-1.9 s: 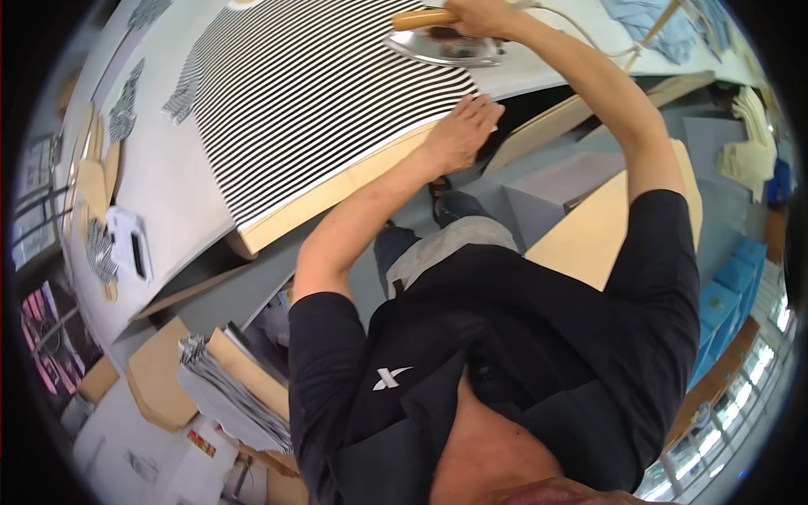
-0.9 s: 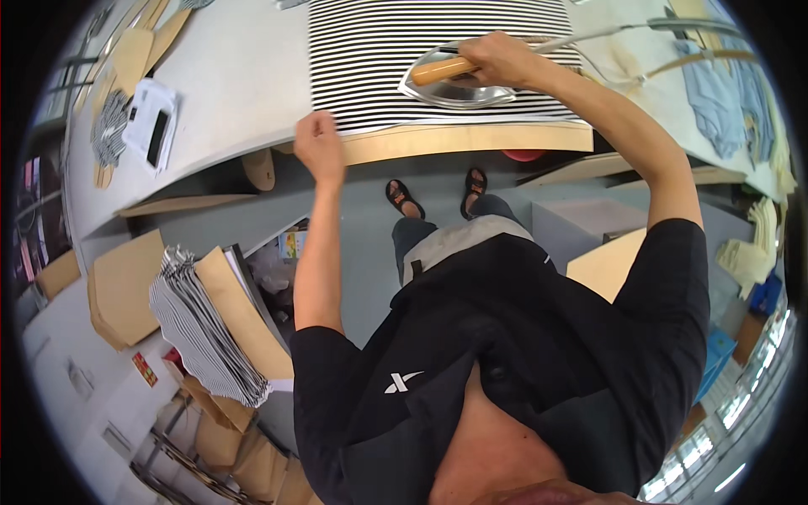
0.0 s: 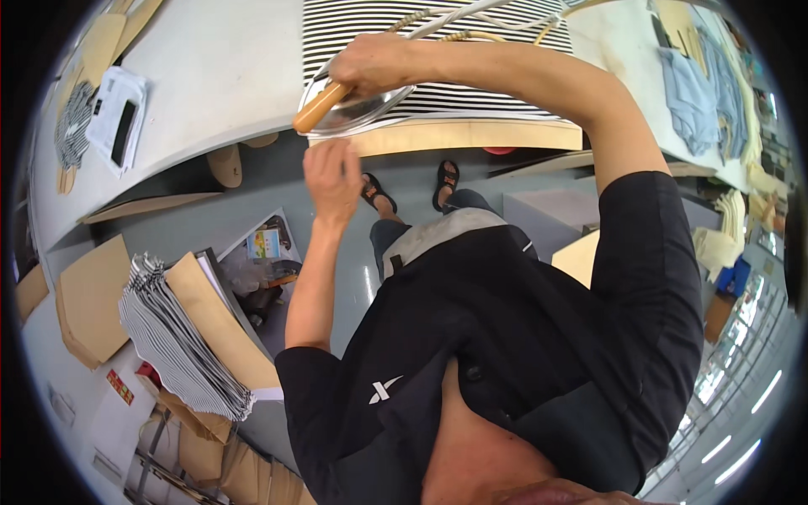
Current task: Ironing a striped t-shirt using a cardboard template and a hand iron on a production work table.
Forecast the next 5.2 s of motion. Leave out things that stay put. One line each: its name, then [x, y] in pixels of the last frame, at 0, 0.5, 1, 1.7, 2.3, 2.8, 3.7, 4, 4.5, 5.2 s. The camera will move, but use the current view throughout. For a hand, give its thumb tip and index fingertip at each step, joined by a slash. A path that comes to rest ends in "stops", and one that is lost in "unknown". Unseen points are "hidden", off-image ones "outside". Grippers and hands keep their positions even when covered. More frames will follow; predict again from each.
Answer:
steam iron with wooden handle: [353, 100] [500, 70] [576, 76] [518, 102] [341, 72] [401, 71] [549, 122] [604, 93] [582, 81] [550, 94]
left hand: [356, 153]/[352, 142] [545, 164]/[567, 139] [561, 153]/[579, 141] [436, 153]/[430, 124] [420, 154]/[400, 121] [419, 161]/[402, 126] [407, 171]/[407, 169] [544, 152]/[559, 119] [561, 152]/[576, 130] [507, 166]/[507, 126]
right hand: [351, 94]/[362, 77] [485, 66]/[499, 53] [571, 63]/[575, 60] [505, 100]/[518, 90] [337, 65]/[347, 53] [401, 62]/[416, 49] [558, 119]/[560, 106] [603, 87]/[615, 87] [581, 68]/[587, 68] [532, 83]/[541, 77]

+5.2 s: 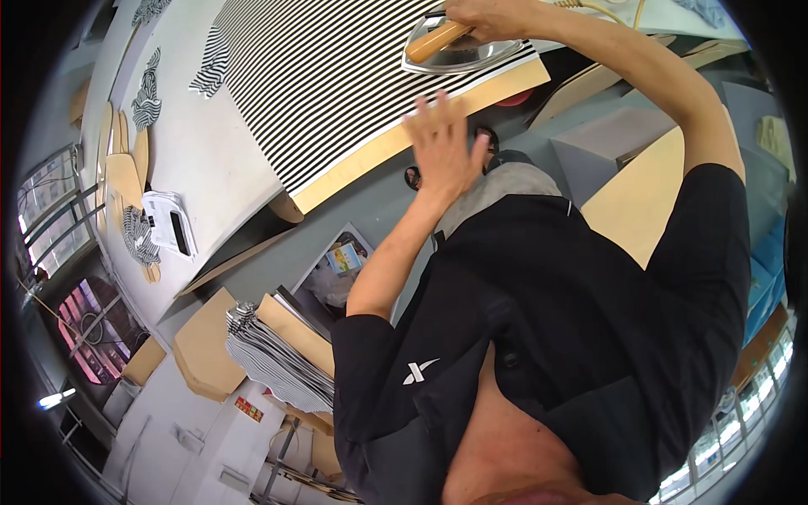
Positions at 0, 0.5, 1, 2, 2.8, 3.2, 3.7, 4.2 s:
steam iron with wooden handle: [460, 45] [364, 107] [334, 145] [259, 76] outside outside stops
black and white striped t-shirt: [337, 63] [337, 63] [337, 63] [337, 63] [337, 63] [337, 63] [337, 63] [378, 44]
large cardboard shirt template: [394, 143] [394, 143] [394, 143] [394, 143] [394, 143] [394, 143] [407, 141] [418, 147]
left hand: [475, 136]/[449, 100] [412, 175]/[380, 145] [359, 207]/[333, 182] [294, 242]/[300, 236] [276, 202]/[283, 201] [246, 161]/[254, 162] [210, 89]/[216, 90] outside
right hand: [451, 39]/[459, 26] [364, 98]/[369, 78] [340, 139]/[347, 120] [260, 64]/[266, 56] outside [569, 6]/outside [499, 125]/[473, 123] [500, 136]/[487, 127]

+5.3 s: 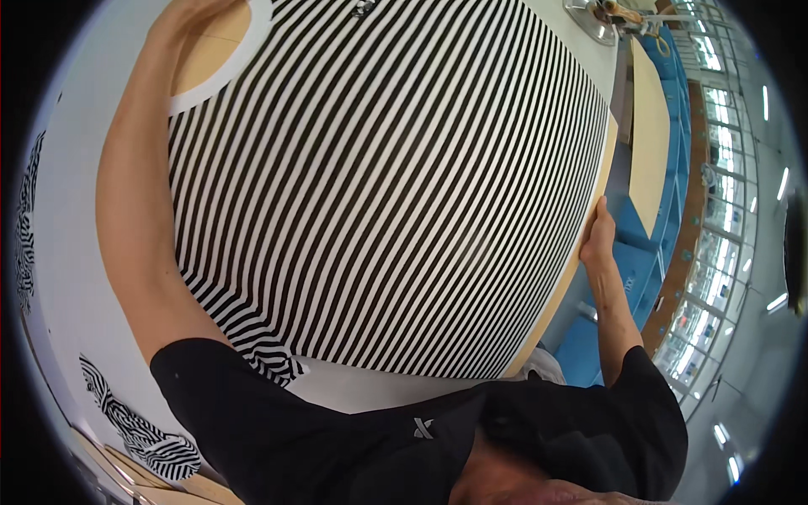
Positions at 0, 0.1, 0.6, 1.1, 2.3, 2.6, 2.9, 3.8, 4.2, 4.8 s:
black and white striped t-shirt: [385, 177] [383, 178] [393, 170] [405, 202] [530, 189] [385, 174] [388, 153] [379, 142] [391, 125] [399, 123]
large cardboard shirt template: [574, 259] [577, 260] [592, 252] [581, 249] [200, 309] [134, 443] [164, 461] stops
left hand: outside outside outside outside [342, 438]/[304, 416] [190, 487]/[180, 477] [186, 413]/[191, 396] [231, 30]/[204, 13] outside outside
right hand: [603, 200]/[583, 199] [609, 201]/[588, 202] [627, 225]/[608, 223] [629, 226]/[616, 227] outside outside outside outside outside outside

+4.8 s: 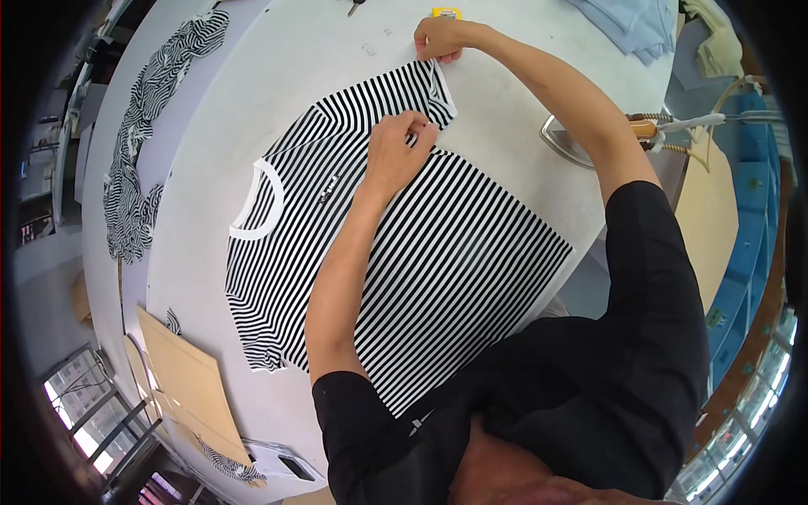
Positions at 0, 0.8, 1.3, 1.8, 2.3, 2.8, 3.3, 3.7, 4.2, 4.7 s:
black and white striped t-shirt: [391, 246] [396, 242] [367, 270] [363, 295] [363, 288] [372, 286] [382, 252] [373, 259] [391, 249] [391, 249]
left hand: [431, 135]/[427, 140] [426, 139]/[420, 139] [258, 312]/[255, 314] [270, 362]/[266, 361] [296, 356]/[286, 353] [267, 330]/[245, 327] [233, 224]/[236, 221] [247, 227]/[229, 219] [287, 275]/[262, 259] [386, 217]/[374, 210]
right hand: [427, 59]/[432, 57] [451, 113]/[439, 95] [386, 130]/[364, 125] [259, 310]/[250, 301] [285, 336]/[282, 323] [255, 304]/[238, 297] [274, 134]/[278, 130] [292, 109]/[295, 102] [350, 88]/[334, 73] [432, 98]/[415, 80]

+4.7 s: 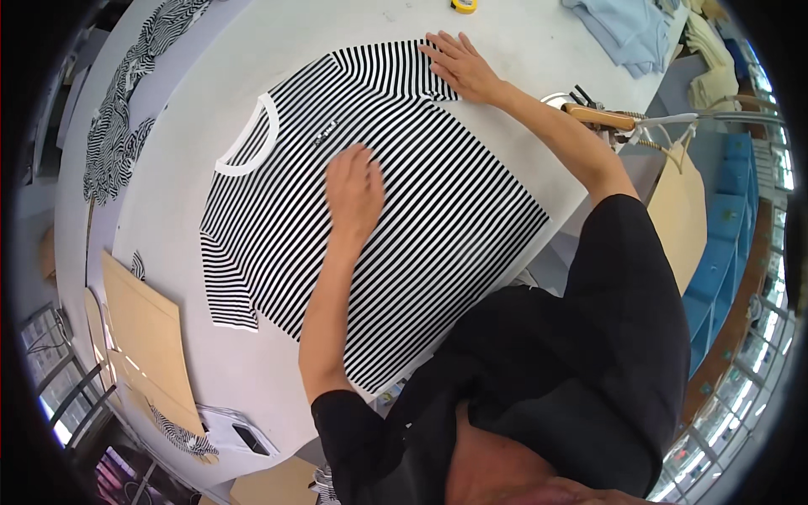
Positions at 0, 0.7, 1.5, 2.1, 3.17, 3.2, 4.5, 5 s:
steam iron with wooden handle: [583, 121] [571, 126] [541, 100] [581, 117] stops
black and white striped t-shirt: [372, 208] [366, 207] [371, 208] [371, 213] [371, 213] [374, 227] [359, 220] [365, 276]
left hand: [379, 163]/[369, 155] [414, 121]/[411, 129] [425, 102]/[418, 103] [382, 210]/[351, 188] [344, 372]/[323, 366] [344, 377]/[325, 372] [294, 322]/[290, 317] [349, 353]/[319, 350]
right hand: [437, 67]/[425, 49] [586, 116]/[595, 109] [555, 93]/[567, 88] [435, 116]/[413, 96] [516, 172]/[518, 145] [523, 175]/[526, 150] [329, 270]/[330, 262] [366, 256]/[356, 248]

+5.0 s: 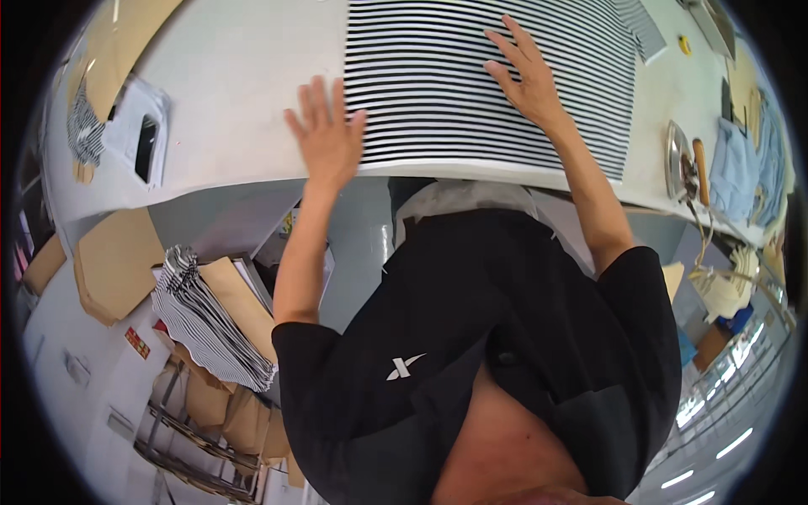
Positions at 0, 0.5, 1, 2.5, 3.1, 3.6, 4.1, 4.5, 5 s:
black and white striped t-shirt: [486, 57] [496, 72] [489, 68] [513, 37] outside outside outside [420, 59] [179, 387]
left hand: [364, 112]/[343, 81] [384, 152]/[388, 149] [447, 140]/[454, 130] [344, 132]/[335, 116] outside outside/[325, 14] outside [268, 194]/[254, 166] [233, 417]/[224, 416]
right hand: [511, 45]/[514, 32] [505, 159]/[512, 159] [591, 138]/[591, 137] [627, 148]/[630, 132] outside [622, 37]/[628, 55] [648, 42]/[643, 34] outside [105, 310]/[101, 300]

